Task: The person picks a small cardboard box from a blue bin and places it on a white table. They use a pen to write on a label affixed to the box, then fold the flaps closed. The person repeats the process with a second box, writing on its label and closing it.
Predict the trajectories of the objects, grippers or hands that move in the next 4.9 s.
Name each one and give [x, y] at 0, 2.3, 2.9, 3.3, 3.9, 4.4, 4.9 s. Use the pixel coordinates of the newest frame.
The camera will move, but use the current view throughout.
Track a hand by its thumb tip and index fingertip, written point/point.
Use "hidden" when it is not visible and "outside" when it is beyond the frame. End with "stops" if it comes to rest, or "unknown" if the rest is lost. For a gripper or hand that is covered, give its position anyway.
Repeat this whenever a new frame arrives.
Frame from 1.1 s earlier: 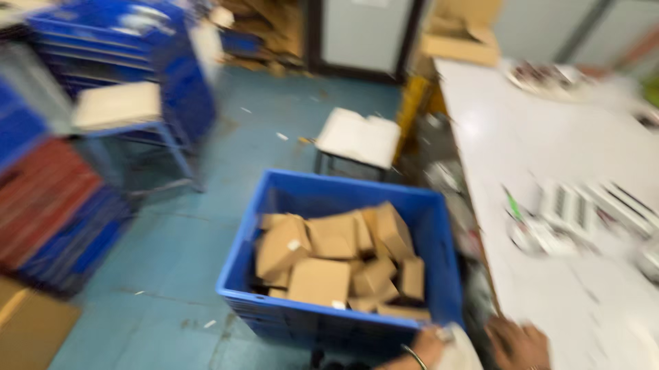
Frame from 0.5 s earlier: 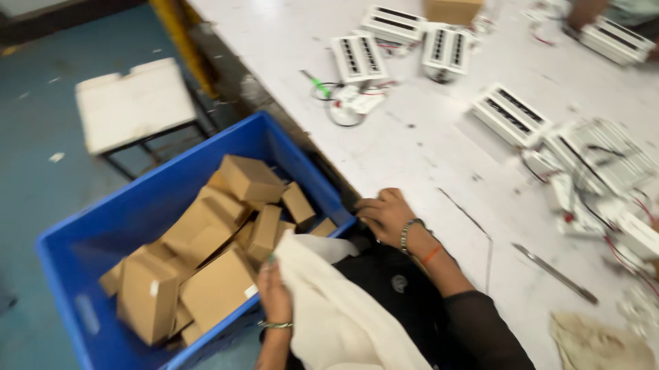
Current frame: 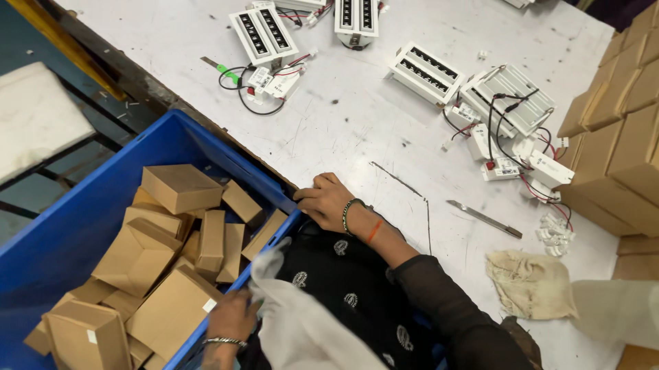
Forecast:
right hand: [307, 213]/[298, 212] outside [469, 288]/[473, 289] [473, 286]/[475, 287] [473, 283]/[476, 285] [437, 265]/[440, 261] [427, 241]/[431, 245]

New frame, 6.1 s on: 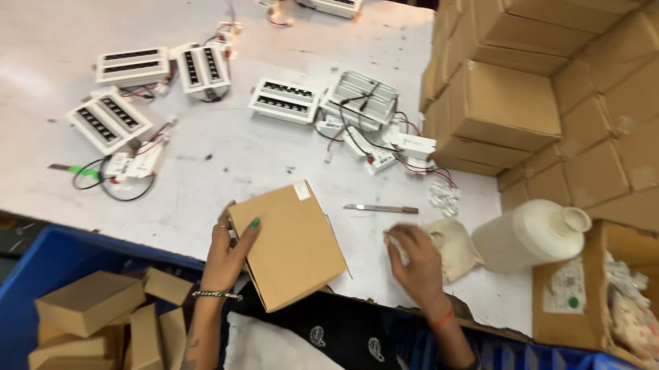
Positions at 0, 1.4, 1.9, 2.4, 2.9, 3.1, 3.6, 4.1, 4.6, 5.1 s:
small cardboard box with white label: [288, 245] [308, 240] [308, 234] [309, 239] stops
metal scalpel knife: [382, 209] [405, 216] [413, 222] [407, 240] [411, 241] [411, 242] [414, 240] [416, 243] [418, 244] [424, 250]
left hand: [255, 226]/[233, 205] [325, 205]/[340, 187] [351, 212]/[354, 198] [362, 224]/[356, 205] [365, 225]/[360, 206] stops
right hand: [387, 245]/[386, 234] [387, 209]/[382, 205] [389, 213]/[388, 213] [374, 239]/[373, 233] [375, 241]/[374, 235] [377, 241]/[375, 236] [378, 243]/[376, 238] [377, 243]/[377, 239] [380, 244]/[378, 241] [386, 248]/[386, 244]

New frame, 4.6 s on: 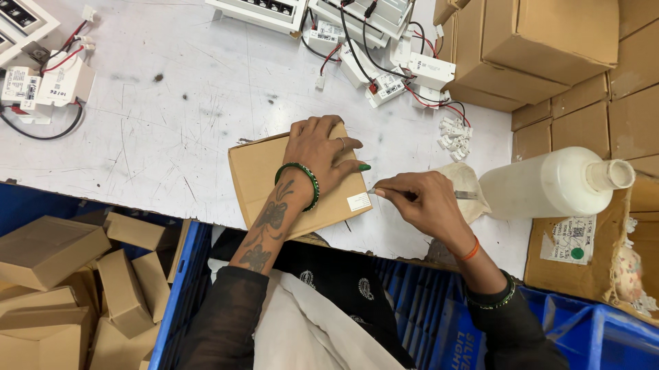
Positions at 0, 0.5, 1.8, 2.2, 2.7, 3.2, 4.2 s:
small cardboard box with white label: [299, 186] [298, 185] [298, 183] [297, 183] [297, 176] [316, 196] [336, 216]
metal scalpel knife: [422, 193] [429, 200] [426, 198] [427, 200] [429, 212] [433, 198] [421, 176]
left hand: [364, 168]/[357, 149] [362, 168]/[356, 148] [363, 168]/[357, 147] [362, 167]/[357, 147] [358, 156]/[350, 136] [335, 133]/[296, 132] [340, 152]/[332, 157]
right hand: [378, 191]/[376, 187] [385, 196]/[385, 191] [381, 197]/[382, 191] [383, 202]/[383, 194] [388, 211]/[387, 205] [397, 178]/[399, 172] [382, 153]/[384, 150]

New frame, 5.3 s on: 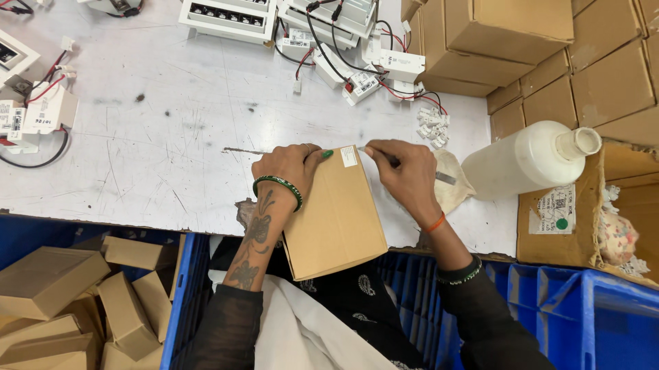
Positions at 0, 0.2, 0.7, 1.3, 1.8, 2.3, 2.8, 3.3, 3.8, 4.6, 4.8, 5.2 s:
metal scalpel knife: [408, 164] [409, 162] [409, 158] [410, 160] [408, 166] [409, 159] [409, 158] [408, 160] [409, 158] [409, 158] [409, 159] [404, 149]

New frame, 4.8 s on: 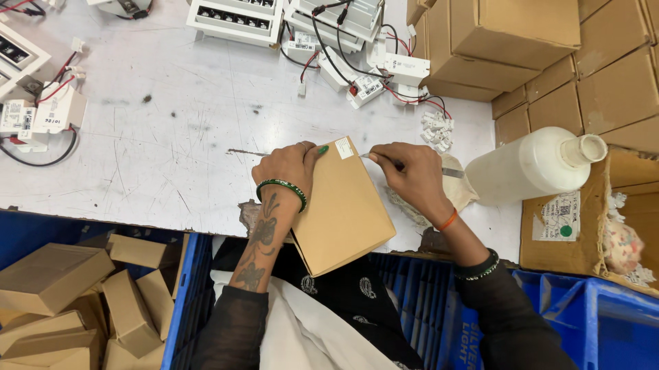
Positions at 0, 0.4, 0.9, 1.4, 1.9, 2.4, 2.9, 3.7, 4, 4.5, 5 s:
small cardboard box with white label: [335, 207] [336, 206] [337, 207] [336, 209] [336, 209] [334, 207] [336, 198] [370, 190] [373, 194] [371, 185] [373, 186]
metal scalpel knife: [412, 164] [407, 155] [409, 152] [410, 152] [412, 153] [403, 151] [405, 141] [406, 169] [399, 171] [381, 163] [379, 162]
left hand: [320, 146]/[314, 153] [320, 145]/[315, 154] [321, 145]/[316, 154] [322, 146]/[317, 155] [324, 146]/[319, 155] [324, 145]/[317, 154] [310, 141]/[306, 152] [317, 147]/[309, 130] [322, 152]/[330, 145] [307, 160]/[310, 155] [316, 158]/[323, 155]
right hand: [371, 156]/[373, 152] [365, 148]/[367, 144] [366, 149]/[367, 146] [367, 153]/[368, 147] [371, 156]/[370, 150] [362, 153]/[357, 157] [364, 143]/[360, 147] [366, 164]/[366, 158] [361, 161]/[361, 156] [340, 156]/[343, 151] [337, 160]/[337, 154]

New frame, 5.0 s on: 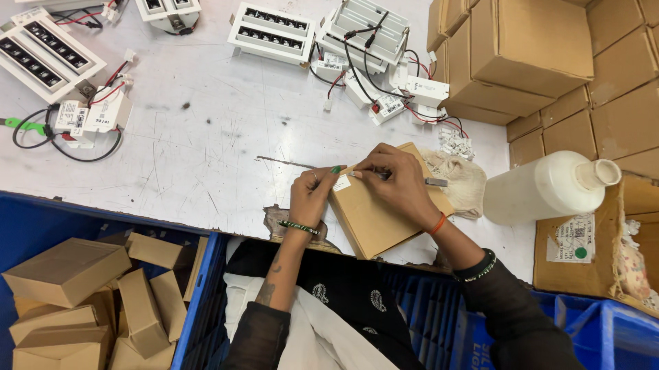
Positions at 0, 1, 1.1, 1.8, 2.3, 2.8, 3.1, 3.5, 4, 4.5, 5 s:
small cardboard box with white label: [389, 200] [386, 203] [387, 204] [387, 203] [387, 204] [388, 203] [388, 203] [389, 204] [388, 204] [388, 206] [351, 199]
metal scalpel knife: [397, 178] [400, 174] [400, 178] [399, 178] [399, 179] [398, 179] [399, 179] [399, 180] [399, 176] [400, 178] [414, 152]
left hand: [336, 171]/[343, 168] [335, 173]/[342, 171] [335, 173]/[342, 171] [335, 173]/[343, 170] [337, 173]/[343, 170] [336, 172]/[342, 170] [336, 172]/[343, 170] [337, 172]/[344, 171] [335, 173]/[341, 170] [333, 173]/[340, 170] [314, 186]/[310, 178]
right hand: [357, 174]/[358, 168] [360, 183]/[361, 182] [362, 186]/[362, 184] [362, 179]/[366, 174] [361, 185]/[363, 183] [360, 182]/[367, 177] [361, 181]/[366, 177] [360, 182]/[365, 178] [361, 182]/[363, 180] [362, 190]/[364, 189] [391, 150]/[392, 142]

